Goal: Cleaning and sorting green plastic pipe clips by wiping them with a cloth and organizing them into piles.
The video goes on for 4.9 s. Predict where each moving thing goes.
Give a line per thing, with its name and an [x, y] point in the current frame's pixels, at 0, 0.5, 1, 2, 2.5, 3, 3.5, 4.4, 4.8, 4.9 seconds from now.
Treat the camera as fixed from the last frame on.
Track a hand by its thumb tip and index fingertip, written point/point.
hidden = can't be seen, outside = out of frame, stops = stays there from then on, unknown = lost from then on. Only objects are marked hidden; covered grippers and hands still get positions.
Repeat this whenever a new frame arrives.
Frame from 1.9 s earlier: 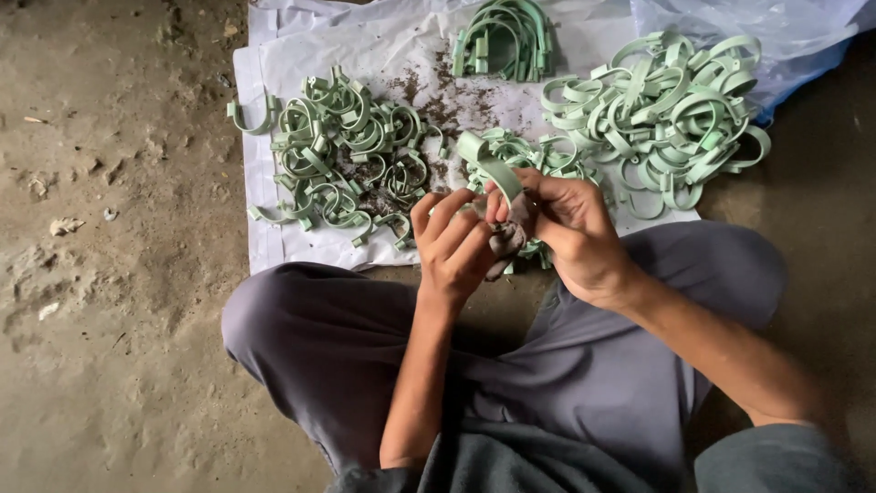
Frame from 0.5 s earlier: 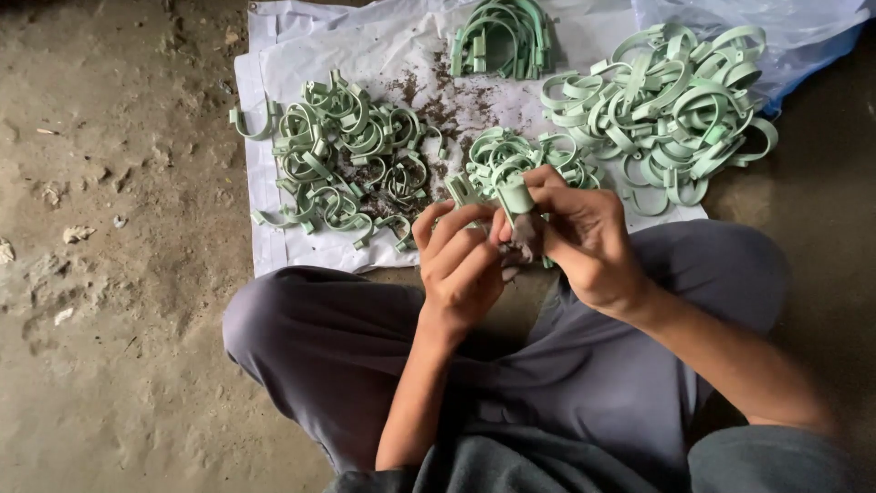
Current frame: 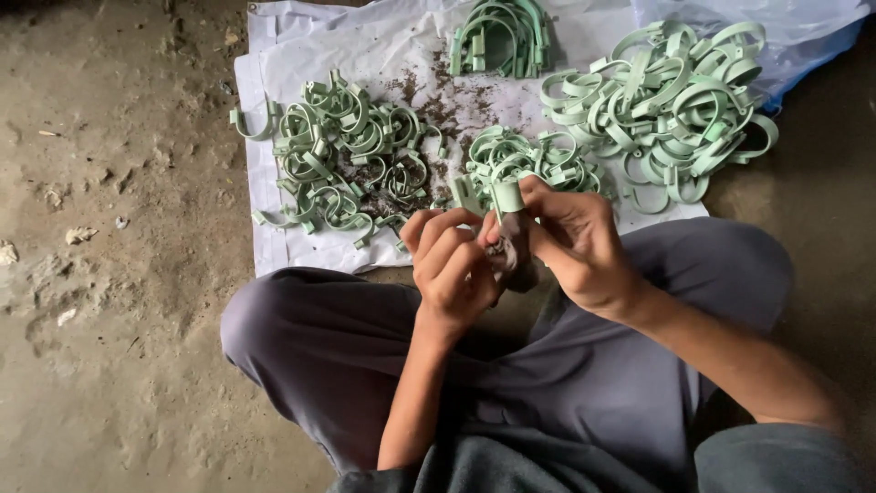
green plastic pipe clip: [502, 203] [500, 227] [500, 225] [465, 242] [409, 269] [418, 279] [408, 246] [454, 197] [476, 199] [474, 189]
brown-gray wiping cloth: [515, 251] [504, 259] [496, 271] [496, 272] [513, 245] [493, 239] [504, 229] [495, 248] [492, 248] [499, 235]
left hand: [495, 232]/[487, 259] [476, 250]/[485, 265] [470, 246]/[483, 255] [454, 294]/[443, 255] [425, 261]/[412, 274] [444, 280]/[420, 274] [432, 248]/[415, 245] [465, 252]/[447, 237] [471, 249]/[463, 225] [469, 248]/[461, 227]
right hand: [504, 219]/[506, 251] [493, 242]/[513, 261] [491, 242]/[521, 256] [520, 226]/[513, 205] [526, 209]/[535, 199] [504, 219]/[497, 207] [483, 231]/[474, 209] [473, 255]/[465, 230] [483, 234]/[474, 218] [485, 229]/[468, 220]

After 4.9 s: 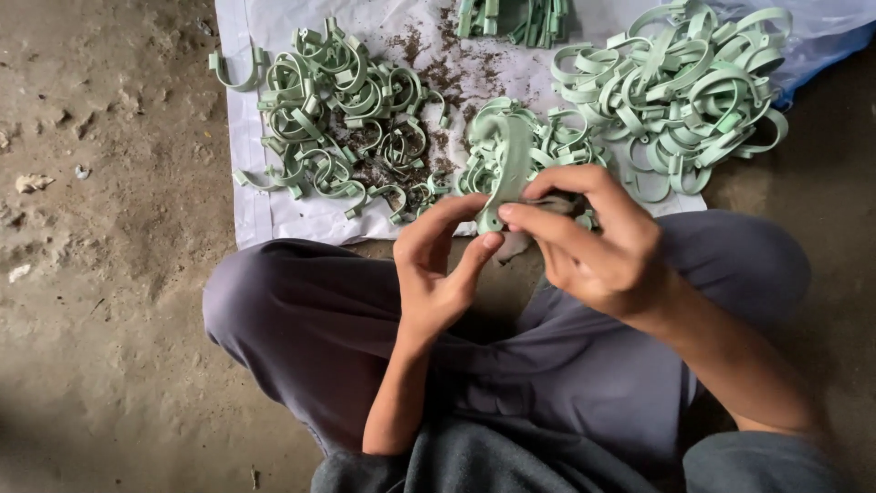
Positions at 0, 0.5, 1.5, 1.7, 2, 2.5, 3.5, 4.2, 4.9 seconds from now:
green plastic pipe clip: [509, 164] [511, 166] [581, 219] [545, 212] [500, 251] [476, 234] [505, 269] [518, 273] [523, 275]
brown-gray wiping cloth: [541, 219] [526, 222] [515, 224] [503, 232] [536, 236] [517, 240] [543, 242] [560, 236] [557, 242]
left hand: [498, 231]/[490, 206] [510, 240]/[500, 213] [556, 341]/[523, 248] [548, 286]/[532, 246] [480, 248]/[515, 233] [452, 201]/[455, 189] [487, 232]/[482, 221] [500, 232]/[490, 224] [496, 230]/[502, 221]
right hand: [525, 211]/[508, 199] [548, 175]/[539, 168] [519, 192]/[518, 169] [510, 197]/[523, 209] [518, 251]/[515, 257] [497, 245]/[487, 226] [496, 229]/[509, 213] [512, 226]/[532, 203] [507, 208]/[525, 224]

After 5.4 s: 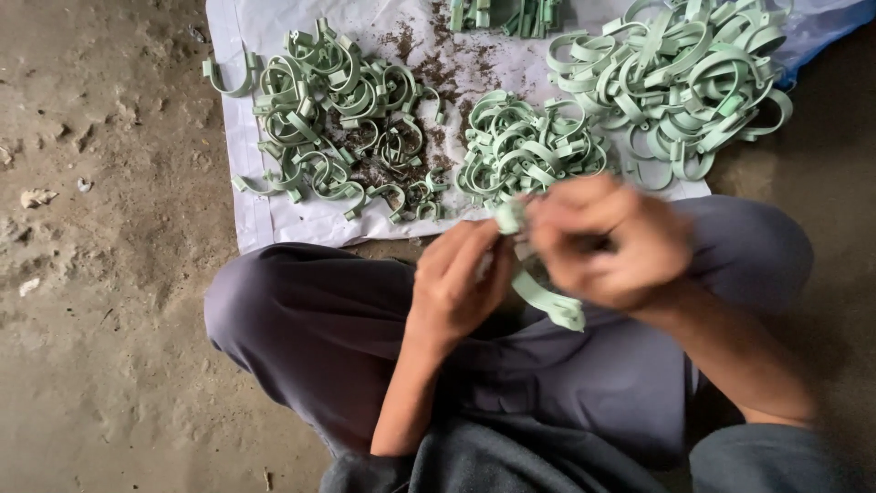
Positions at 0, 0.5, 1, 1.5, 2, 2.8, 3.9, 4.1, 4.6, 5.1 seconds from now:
green plastic pipe clip: [528, 281] [510, 283] [465, 248] [469, 211] [474, 209] [474, 198] [530, 254] [544, 268] [522, 263] [505, 225]
brown-gray wiping cloth: [568, 240] [553, 210] [525, 245] [537, 218] [545, 208] [543, 208] [589, 213] [589, 220] [619, 206] [608, 216]
left hand: [504, 236]/[509, 223] [500, 249]/[500, 234] [427, 225]/[452, 208] [416, 234]/[440, 181] [467, 292]/[499, 262] [471, 240]/[501, 221] [507, 290]/[516, 287] [515, 290]/[525, 297] [506, 287]/[517, 310] [458, 286]/[499, 294]
right hand: [542, 208]/[558, 212] [566, 181]/[577, 171] [492, 294]/[481, 218] [501, 196]/[508, 169] [517, 186]/[529, 157] [560, 203]/[547, 161] [631, 178]/[610, 183] [627, 224]/[614, 183] [656, 182]/[690, 167] [574, 199]/[581, 183]

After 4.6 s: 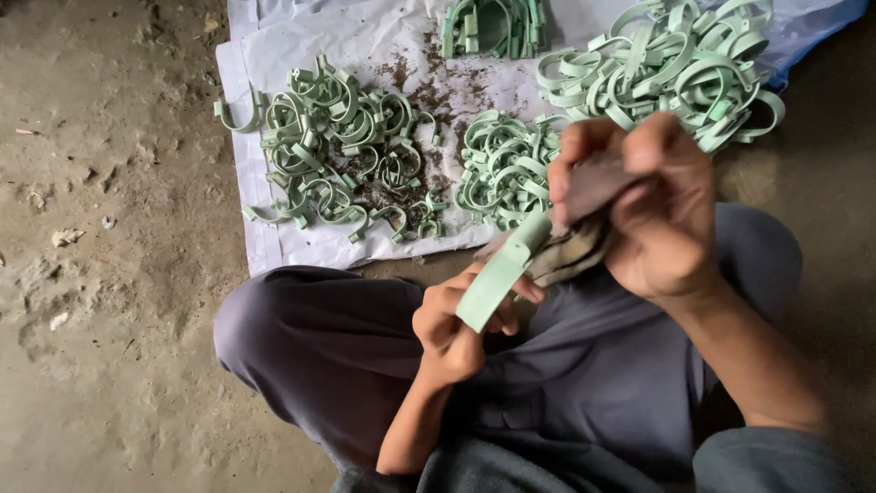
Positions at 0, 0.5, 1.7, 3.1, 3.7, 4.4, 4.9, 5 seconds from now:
green plastic pipe clip: [495, 277] [476, 242] [469, 246] [453, 249] [468, 249] [459, 230] [450, 229] [457, 229]
brown-gray wiping cloth: [578, 219] [569, 228] [539, 227] [509, 237] [493, 249] [479, 256] [467, 254] [485, 257]
left hand: [481, 300]/[494, 321] [429, 301]/[478, 307] [444, 277]/[471, 292] [424, 270]/[463, 299] [446, 276]/[480, 297] [453, 272]/[469, 253] [454, 275]/[463, 253] [459, 267]/[461, 246]
right hand: [609, 195]/[638, 179] [537, 215]/[541, 199] [517, 233]/[510, 207] [511, 221]/[505, 219] [495, 241]/[490, 237] [476, 230]/[467, 243] [474, 237]/[469, 251] [500, 231]/[482, 239]

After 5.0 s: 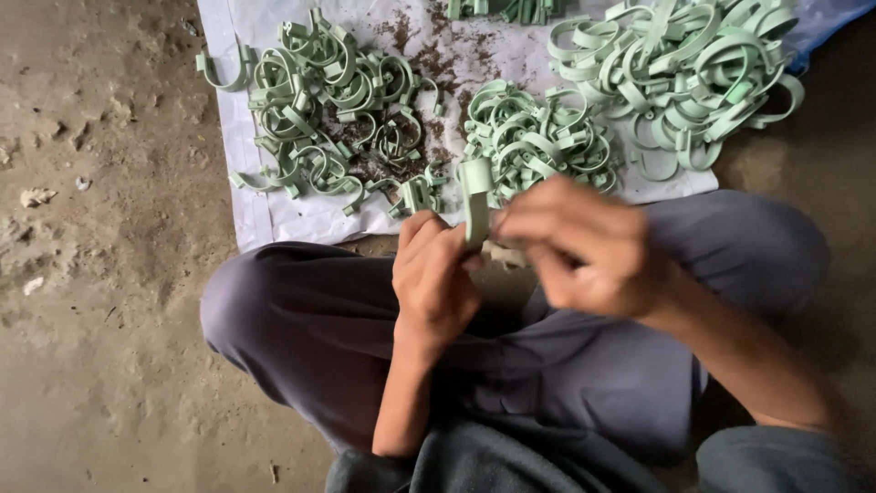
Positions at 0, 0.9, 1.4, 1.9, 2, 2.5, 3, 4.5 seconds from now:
green plastic pipe clip: [475, 214] [517, 222] [517, 226] [515, 245] [511, 249] [488, 246] [474, 219] [532, 224]
brown-gray wiping cloth: [506, 246] [574, 215] [574, 228] [580, 229] [582, 228] [550, 235] [545, 226] [573, 228]
left hand: [476, 256]/[477, 232] [497, 247]/[498, 237] [534, 283]/[536, 281] [490, 283]/[502, 234] [492, 283]/[518, 249] [478, 273]/[486, 282] [481, 239]/[470, 230] [502, 294]/[518, 264]
right hand: [525, 219]/[505, 228] [592, 161]/[578, 164] [574, 216]/[582, 202] [546, 225]/[581, 214] [540, 235]/[571, 223] [533, 227]/[524, 221] [594, 193]/[585, 194] [544, 173]/[543, 185]

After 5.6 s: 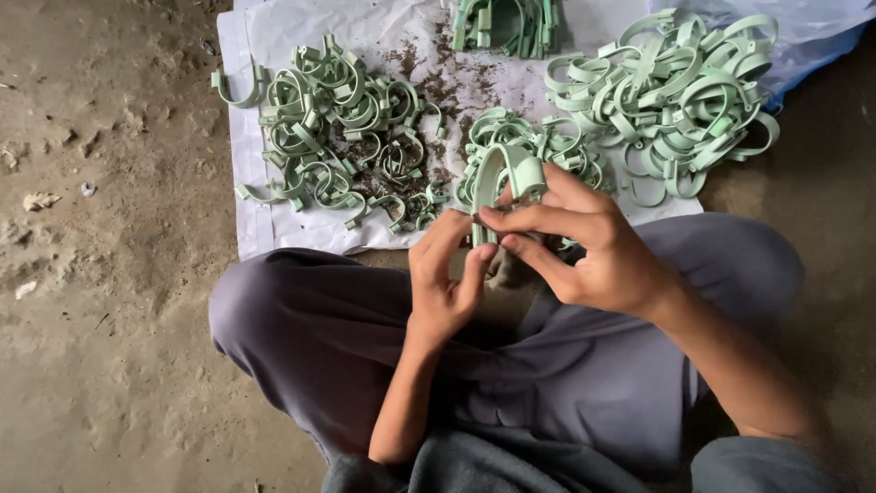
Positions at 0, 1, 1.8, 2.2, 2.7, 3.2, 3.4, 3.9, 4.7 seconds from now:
green plastic pipe clip: [493, 171] [491, 189] [499, 210] [495, 218] [445, 226] [553, 146] [616, 136] [775, 163] [712, 258]
brown-gray wiping cloth: [520, 246] [512, 248] [526, 216] [525, 222] [555, 215] [533, 207] [557, 246] [414, 128] [443, 120]
left hand: [488, 240]/[482, 233] [494, 245]/[489, 259] [520, 274]/[491, 274] [490, 244]/[497, 254] [464, 252]/[465, 234] [497, 231]/[500, 197] [551, 268]/[557, 251] [412, 168]/[401, 157] [437, 134]/[438, 122]
right hand: [504, 245]/[484, 215] [513, 199]/[492, 199] [542, 183]/[504, 181] [513, 217]/[486, 206] [555, 177]/[542, 145] [531, 221]/[533, 236] [588, 193]/[577, 213] [757, 168]/[776, 171] [812, 240]/[787, 282]

